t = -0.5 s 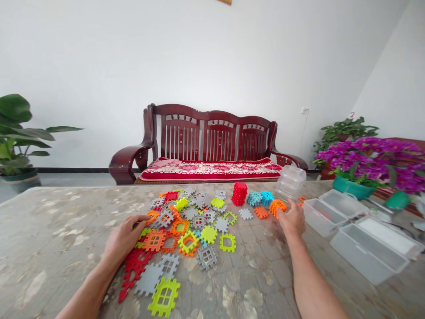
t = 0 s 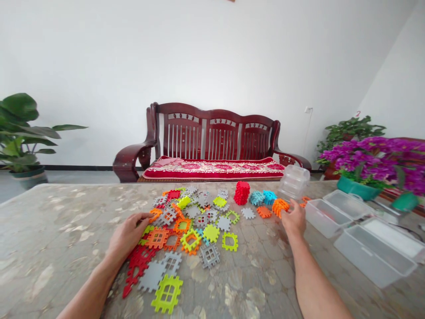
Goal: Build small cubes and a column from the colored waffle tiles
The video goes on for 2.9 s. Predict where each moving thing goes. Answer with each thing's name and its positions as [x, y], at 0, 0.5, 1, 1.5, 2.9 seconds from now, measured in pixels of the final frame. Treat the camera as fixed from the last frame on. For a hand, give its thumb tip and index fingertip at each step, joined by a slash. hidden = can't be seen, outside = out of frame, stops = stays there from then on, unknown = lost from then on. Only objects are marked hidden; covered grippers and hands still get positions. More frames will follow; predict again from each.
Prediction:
lime green open-frame waffle tile: [191, 240] [191, 240] [192, 240] [205, 223] hidden
orange open-frame waffle tile: [191, 246] [191, 246] [191, 246] [191, 246] [211, 211]
right hand: [284, 210]/[290, 200] [244, 210]/[239, 205] [188, 254]/[188, 229] [202, 232]/[200, 214] [214, 218]/[213, 219]

